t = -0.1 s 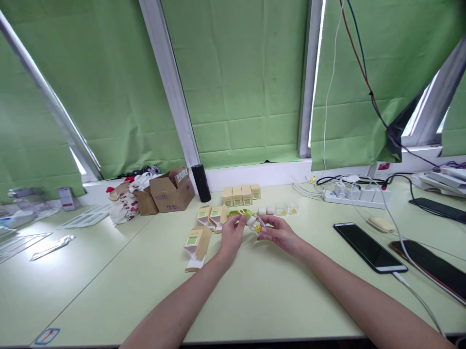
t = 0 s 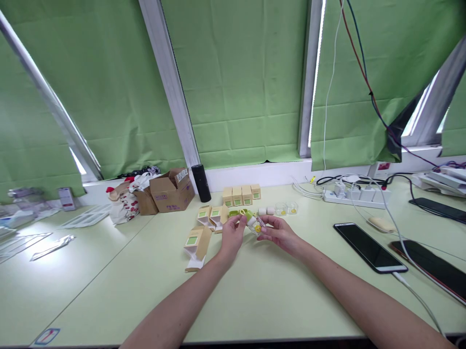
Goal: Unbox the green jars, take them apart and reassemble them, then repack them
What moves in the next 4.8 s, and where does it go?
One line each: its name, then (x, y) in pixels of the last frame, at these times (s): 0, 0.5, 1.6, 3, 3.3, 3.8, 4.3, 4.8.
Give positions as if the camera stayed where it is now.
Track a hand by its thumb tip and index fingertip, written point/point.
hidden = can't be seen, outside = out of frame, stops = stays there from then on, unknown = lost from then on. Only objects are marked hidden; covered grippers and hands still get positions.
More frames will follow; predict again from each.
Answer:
green jar lid with white insert: (249, 218) (250, 219) (253, 220) (254, 220) (256, 219) (257, 217) (257, 217) (259, 214)
left hand: (246, 215)/(250, 221) (248, 216)/(250, 222) (252, 219)/(252, 221) (253, 220)/(253, 220) (251, 221)/(251, 216) (258, 228)/(252, 214) (258, 226)/(252, 213) (254, 226)/(251, 212)
right hand: (261, 229)/(256, 222) (261, 231)/(256, 223) (261, 231)/(257, 223) (258, 233)/(257, 215) (260, 228)/(261, 212) (262, 224)/(261, 212) (263, 221)/(260, 211) (268, 218)/(262, 211)

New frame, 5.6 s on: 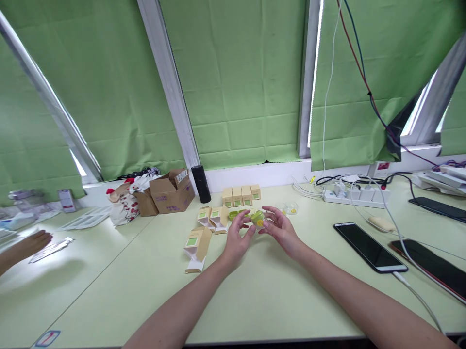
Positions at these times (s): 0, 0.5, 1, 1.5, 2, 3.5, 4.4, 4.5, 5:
green jar lid with white insert: (256, 217) (256, 222) (254, 224) (258, 232) stops
clear jar base: (259, 222) (259, 224) (258, 224) (258, 238) (259, 240) stops
small tan carton with green label: (197, 244) (197, 244) (197, 244) (197, 244) (197, 244) (212, 231) (263, 210) (262, 211) (257, 218)
left hand: (256, 225)/(250, 212) (259, 230)/(252, 213) (257, 231)/(252, 218) (260, 241)/(258, 232) (259, 235)/(256, 224) (211, 240)/(211, 218) (259, 228)/(257, 207) (254, 224)/(249, 204) (243, 224)/(247, 208)
right hand: (263, 222)/(263, 209) (259, 230)/(260, 211) (267, 225)/(265, 208) (271, 220)/(269, 210) (270, 221)/(269, 214) (270, 222)/(269, 216) (264, 216)/(263, 211) (267, 215)/(266, 209) (269, 228)/(264, 212)

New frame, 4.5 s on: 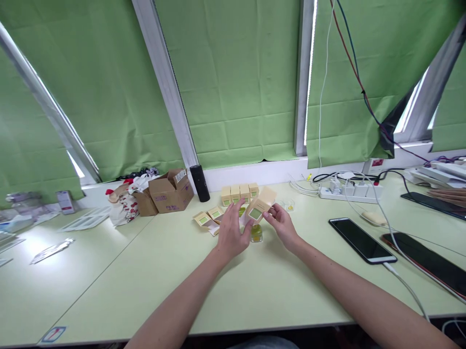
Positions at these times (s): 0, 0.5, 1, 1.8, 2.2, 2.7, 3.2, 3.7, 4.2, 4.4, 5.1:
small tan carton with green label: (259, 207) (255, 214) (253, 214) (246, 209) (247, 210) (251, 212) (255, 210) (254, 214) stops
left hand: (252, 221)/(246, 201) (241, 221)/(244, 205) (239, 222)/(245, 216) (247, 220)/(239, 206) (242, 214)/(237, 204) (245, 214)/(240, 210) (248, 222)/(242, 206) (252, 224)/(250, 211) stops
right hand: (264, 211)/(263, 206) (266, 224)/(261, 209) (270, 218)/(267, 202) (269, 219)/(266, 205) (265, 220)/(263, 206) (266, 220)/(254, 213) (266, 216)/(261, 206) (262, 220)/(257, 209) (260, 224)/(256, 210) (260, 224)/(256, 210) (259, 220)/(257, 210)

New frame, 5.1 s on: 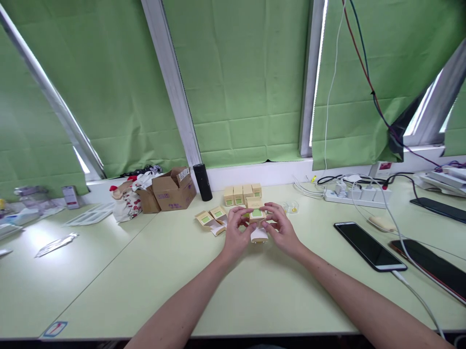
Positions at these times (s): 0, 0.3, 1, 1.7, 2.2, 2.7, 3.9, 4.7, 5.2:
left hand: (257, 223)/(253, 213) (257, 222)/(253, 212) (264, 242)/(253, 205) (256, 225)/(251, 209) stops

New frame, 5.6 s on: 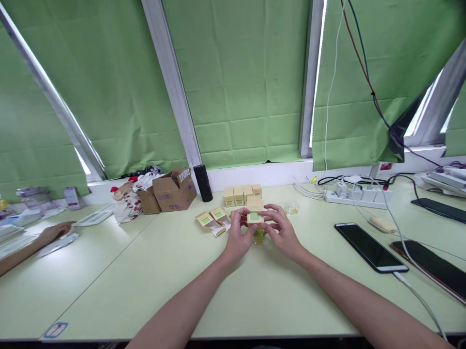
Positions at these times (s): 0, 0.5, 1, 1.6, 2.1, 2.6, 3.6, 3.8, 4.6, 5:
green jar lid with white insert: (259, 233) (259, 233) (259, 233) (258, 231) (269, 222) (269, 221) (269, 221) (270, 221) (277, 205) (267, 208)
clear jar base: (259, 240) (259, 240) (259, 240) (259, 239) (269, 229) (269, 229) (270, 229) (270, 229) (274, 211) (263, 211)
small tan carton with green label: (255, 215) (252, 212) (249, 209) (242, 211) (251, 225) (254, 230) (257, 231) (257, 231) (258, 232) (260, 236)
left hand: (257, 222)/(250, 214) (256, 223)/(249, 209) (250, 219)/(242, 206) (243, 215)/(237, 209) (249, 229)/(246, 217) (253, 230)/(247, 217) (245, 228)/(247, 215) (246, 231)/(248, 215) (247, 232)/(250, 216) (250, 235)/(254, 218)
right hand: (263, 223)/(259, 216) (260, 228)/(256, 214) (259, 233)/(256, 210) (262, 233)/(256, 219) (272, 228)/(269, 220) (272, 227)/(270, 219) (273, 228)/(270, 221) (273, 228)/(270, 221) (278, 210)/(278, 204) (270, 215)/(268, 203)

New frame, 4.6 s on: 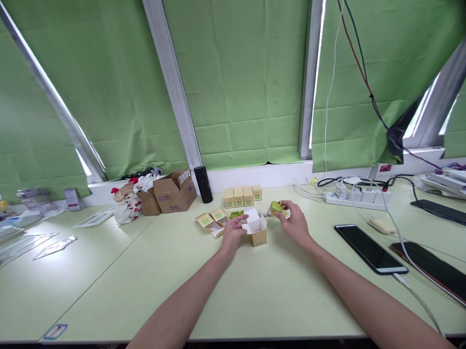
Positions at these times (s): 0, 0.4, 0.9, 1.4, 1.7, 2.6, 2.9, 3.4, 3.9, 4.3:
green jar lid with white insert: (277, 207) (267, 209) (264, 212) (262, 217) (260, 224) (260, 232) stops
clear jar base: (274, 212) (263, 212) (263, 218) (261, 225) (260, 231) hidden hidden hidden hidden hidden
right hand: (278, 212)/(278, 205) (270, 216)/(268, 204) (268, 219)/(265, 209) (267, 225)/(262, 216) (265, 230)/(260, 221) (263, 227)/(262, 231) (263, 227)/(261, 231) (262, 228)/(260, 232) (264, 225)/(260, 229) (272, 222)/(266, 218)

